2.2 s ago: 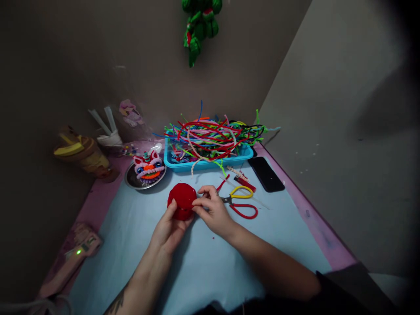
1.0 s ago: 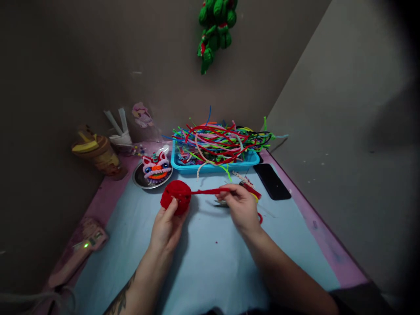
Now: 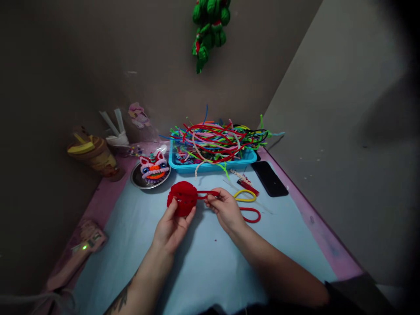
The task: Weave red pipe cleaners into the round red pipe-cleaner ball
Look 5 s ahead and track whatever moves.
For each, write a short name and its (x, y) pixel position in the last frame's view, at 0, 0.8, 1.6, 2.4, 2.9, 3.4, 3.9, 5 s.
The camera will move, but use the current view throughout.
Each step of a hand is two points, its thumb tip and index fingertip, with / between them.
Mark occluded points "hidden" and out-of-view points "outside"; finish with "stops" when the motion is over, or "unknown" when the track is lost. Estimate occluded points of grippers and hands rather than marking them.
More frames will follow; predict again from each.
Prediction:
red pipe cleaner: (211, 192) (209, 201) (206, 196) (205, 200) (202, 199) (205, 205) (211, 214) (210, 183)
left hand: (176, 199)/(176, 191) (186, 201)/(184, 194) (188, 202)/(187, 194) (186, 202)/(183, 194) (188, 203)/(186, 194) (190, 204)/(187, 193) (191, 205)/(191, 196) (191, 205)/(188, 197)
right hand: (207, 196)/(211, 194) (202, 202)/(203, 197) (200, 202)/(202, 200) (205, 202)/(205, 201) (204, 202)/(203, 198) (201, 202)/(200, 202) (201, 202)/(199, 205) (201, 204)/(197, 204)

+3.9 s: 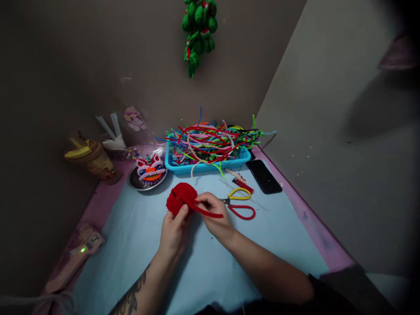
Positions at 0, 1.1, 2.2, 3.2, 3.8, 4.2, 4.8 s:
red pipe cleaner: (205, 213) (205, 183) (210, 187) (227, 189) (215, 196) (213, 195) (214, 208)
left hand: (186, 204)/(186, 196) (186, 205)/(183, 197) (189, 206)/(187, 198) (196, 209)/(196, 207) (189, 205)/(189, 199) (187, 204)/(187, 197) (190, 207)/(187, 197)
right hand: (196, 202)/(194, 204) (196, 204)/(192, 203) (200, 203)/(196, 207) (210, 193)/(208, 195) (198, 202)/(193, 204) (197, 203)/(193, 205) (193, 204)/(197, 207)

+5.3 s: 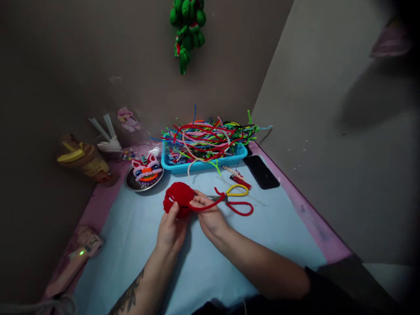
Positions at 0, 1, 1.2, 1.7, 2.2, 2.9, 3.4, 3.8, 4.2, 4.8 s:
red pipe cleaner: (211, 206) (213, 185) (206, 184) (210, 184) (209, 182) (209, 186) (214, 189) (213, 190) (212, 190) (203, 182)
left hand: (177, 201)/(179, 192) (179, 201)/(175, 190) (180, 201)/(178, 190) (185, 204)/(186, 194) (184, 205)/(185, 194) (176, 200)/(178, 193) (179, 202)/(178, 192) (179, 202)/(178, 192) (175, 200)/(176, 192) (179, 203)/(179, 192)
right hand: (189, 202)/(191, 204) (196, 192)/(197, 195) (193, 196)/(195, 197) (190, 198)/(191, 201) (195, 195)/(192, 194) (193, 200)/(196, 188) (187, 206)/(189, 190) (188, 208)/(190, 190) (187, 211)/(189, 191) (201, 195)/(204, 190)

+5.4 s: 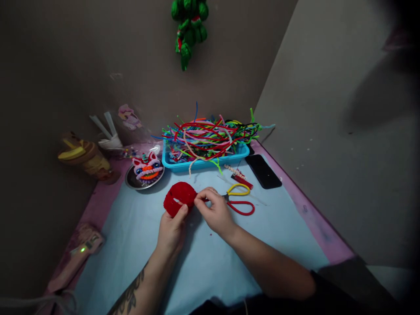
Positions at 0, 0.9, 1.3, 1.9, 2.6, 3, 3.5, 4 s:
round red pipe-cleaner ball: (180, 198) (182, 198) (187, 196) (193, 203) (191, 210) (194, 214) (192, 213) (192, 211)
left hand: (186, 203)/(186, 195) (183, 201)/(183, 195) (184, 202)/(185, 194) (178, 209)/(175, 191) (183, 214)/(187, 207) (185, 219)/(194, 209) (182, 216)/(188, 203) (179, 216)/(185, 204)
right hand: (196, 199)/(196, 205) (193, 199)/(193, 200) (198, 194)/(198, 198) (205, 194)/(208, 200) (199, 203)/(201, 208) (199, 205)/(200, 210) (199, 203)/(202, 208) (202, 200)/(205, 206)

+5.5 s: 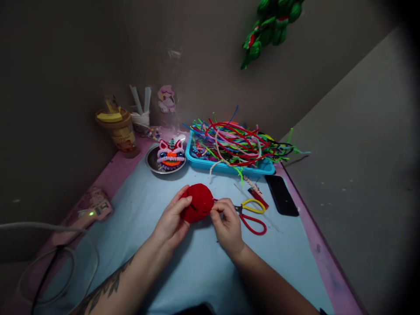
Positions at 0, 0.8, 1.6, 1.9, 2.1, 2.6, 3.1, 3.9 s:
round red pipe-cleaner ball: (197, 203) (197, 200) (201, 201) (199, 201) (201, 201) (200, 200) (195, 198) (192, 195)
red pipe cleaner: hidden hidden hidden hidden hidden hidden (211, 200) (221, 197)
left hand: (192, 196)/(189, 186) (195, 194)/(197, 185) (193, 195)/(198, 187) (197, 197)/(195, 185) (197, 195)/(192, 183) (203, 200)/(186, 181) (192, 193)/(183, 181) (188, 190)/(186, 180)
right hand: (213, 209)/(211, 214) (211, 204)/(210, 206) (214, 204)/(212, 208) (212, 206)/(210, 209) (214, 204)/(212, 208) (214, 204)/(211, 208) (213, 204)/(209, 205) (229, 196)/(228, 196)

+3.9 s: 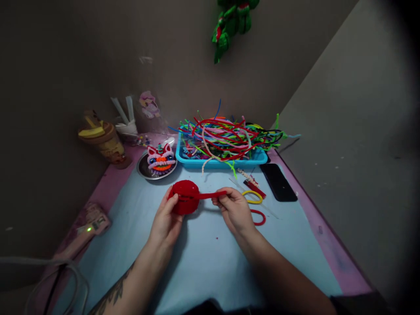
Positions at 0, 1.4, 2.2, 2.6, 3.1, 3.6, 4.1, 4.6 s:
red pipe cleaner: (213, 195) (207, 199) (202, 205) (195, 216) (200, 215) (203, 216) (211, 227) (215, 226)
right hand: (219, 193)/(219, 193) (212, 201)/(209, 199) (207, 206)/(202, 204) (204, 205)/(204, 207) (208, 202)/(205, 199) (206, 203)/(203, 205) (205, 204)/(200, 205) (208, 204)/(202, 208)

